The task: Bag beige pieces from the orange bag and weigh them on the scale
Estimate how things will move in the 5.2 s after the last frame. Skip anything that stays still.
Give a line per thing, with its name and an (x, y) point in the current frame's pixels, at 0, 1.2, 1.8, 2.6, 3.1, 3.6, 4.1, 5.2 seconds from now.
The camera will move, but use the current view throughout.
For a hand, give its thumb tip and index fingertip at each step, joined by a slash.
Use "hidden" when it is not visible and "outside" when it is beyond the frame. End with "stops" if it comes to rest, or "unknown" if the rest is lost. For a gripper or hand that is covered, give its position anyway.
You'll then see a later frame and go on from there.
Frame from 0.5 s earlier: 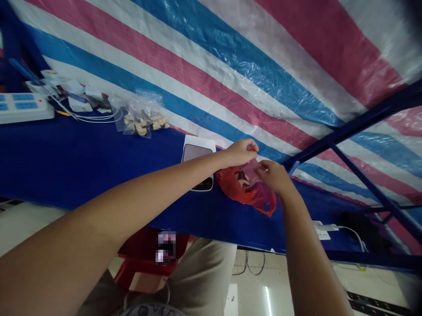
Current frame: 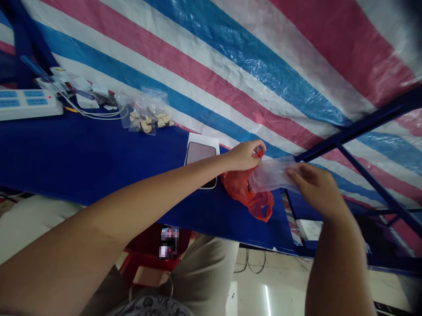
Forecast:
clear zip bag: (272, 174) (140, 169) (136, 175) (140, 168) (140, 173) (161, 157) (168, 161) (171, 162)
left hand: (261, 160)/(266, 154) (116, 163)/(117, 150) (126, 174)/(135, 158) (122, 168)/(116, 153) (127, 174)/(108, 159) (154, 156)/(136, 150) (163, 150)/(157, 139) (180, 164)/(185, 154)
right hand: (287, 171)/(285, 173) (162, 172)/(165, 160) (130, 171)/(144, 155) (183, 174)/(186, 157) (238, 213)/(233, 204) (233, 213)/(228, 205) stops

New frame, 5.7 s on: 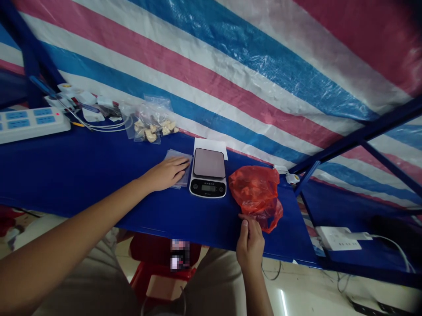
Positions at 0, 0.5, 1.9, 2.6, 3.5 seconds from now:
clear zip bag: hidden hidden (145, 129) (226, 215) (246, 230)
clear zip bag: hidden hidden (161, 124) (253, 197) (255, 225)
left hand: (184, 171)/(191, 164) (183, 164)/(188, 153) (162, 115)/(160, 112) (248, 175)/(244, 174) (292, 196)/(298, 198)
right hand: (245, 222)/(239, 216) (245, 223)/(239, 217) (241, 221)/(237, 219) (261, 211)/(244, 195) (247, 214)/(239, 209)

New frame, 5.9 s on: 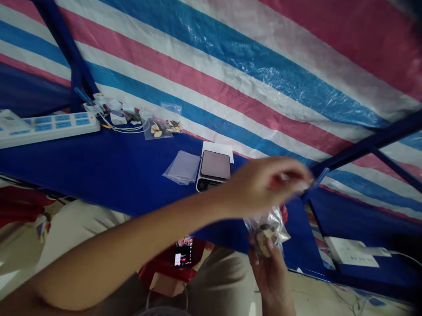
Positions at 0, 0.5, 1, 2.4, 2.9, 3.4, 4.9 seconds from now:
orange plastic bag: (284, 212) (266, 187) (255, 187) (269, 203) (268, 202) (267, 199) (261, 199)
clear zip bag: (264, 219) (287, 231) (310, 243) (264, 186) (261, 189) hidden (239, 210)
clear zip bag: (270, 216) (292, 228) (316, 240) (266, 184) (263, 187) hidden (245, 203)

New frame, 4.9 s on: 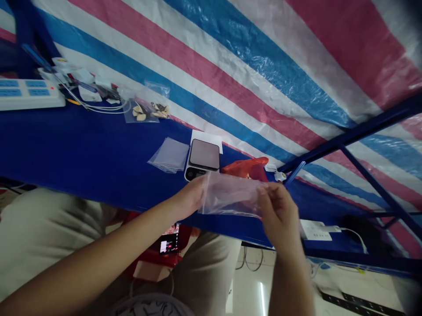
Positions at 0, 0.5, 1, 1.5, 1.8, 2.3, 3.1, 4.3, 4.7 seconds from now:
clear zip bag: (228, 197) (179, 185) (190, 195) (194, 197) (194, 196) (194, 196) (196, 207) (169, 149) (172, 152)
clear zip bag: (234, 190) (215, 158) (218, 158) stops
right hand: (263, 190)/(261, 192) (234, 152)/(235, 151) (209, 190)/(205, 193) (218, 187)/(218, 190) (213, 191)/(218, 188) (222, 204)/(222, 204) (201, 214)/(214, 196) (229, 215)/(226, 205) (208, 160)/(217, 158)

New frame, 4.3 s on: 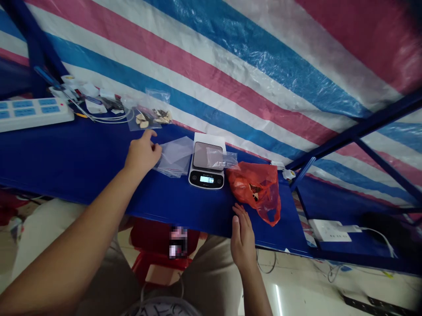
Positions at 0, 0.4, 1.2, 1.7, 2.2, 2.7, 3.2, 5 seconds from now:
clear zip bag: (222, 160) (221, 157) (207, 178) (204, 211) (201, 210) (207, 213) (208, 212) (173, 156)
left hand: (157, 145)/(157, 134) (154, 158)/(153, 148) (183, 182)/(185, 185) (191, 200)/(191, 196) (193, 203)/(193, 191) (192, 204)/(196, 201) (189, 208)/(195, 201) (157, 150)/(154, 144)
right hand: (236, 218)/(232, 208) (211, 162)/(221, 160) (198, 193)/(199, 194) (186, 222)/(197, 200) (201, 219)/(211, 197) (224, 222)/(233, 201) (229, 223)/(235, 205) (237, 222)/(237, 209)

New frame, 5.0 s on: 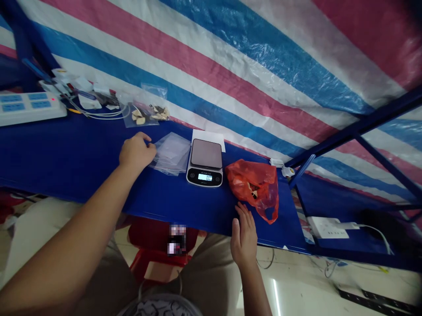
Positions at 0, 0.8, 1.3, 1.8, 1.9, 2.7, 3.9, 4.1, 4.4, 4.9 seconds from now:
orange plastic bag: (254, 186) (254, 186) (254, 186) (254, 186) (254, 186) (254, 186) (266, 196) (252, 187) (252, 191) (247, 184)
bunch of zip bags with beige pieces: (146, 108) (146, 108) (146, 108) (146, 110) (147, 110) (235, 188) (315, 234) (325, 241) (313, 238) (289, 213)
left hand: (153, 147)/(150, 141) (161, 149)/(160, 146) (143, 124)/(144, 122) (152, 91)/(138, 78) (155, 92)/(145, 83) (242, 156)/(242, 157) (298, 186)/(296, 178) (268, 194)/(281, 184) (262, 181)/(269, 179) (248, 156)/(256, 161)
right hand: (235, 220)/(235, 207) (233, 219)/(234, 206) (232, 219)/(234, 207) (229, 218)/(234, 205) (229, 218)/(234, 205) (258, 223)/(248, 194) (328, 243)/(321, 231) (339, 251)/(333, 242) (330, 251)/(323, 237) (307, 226)/(299, 221)

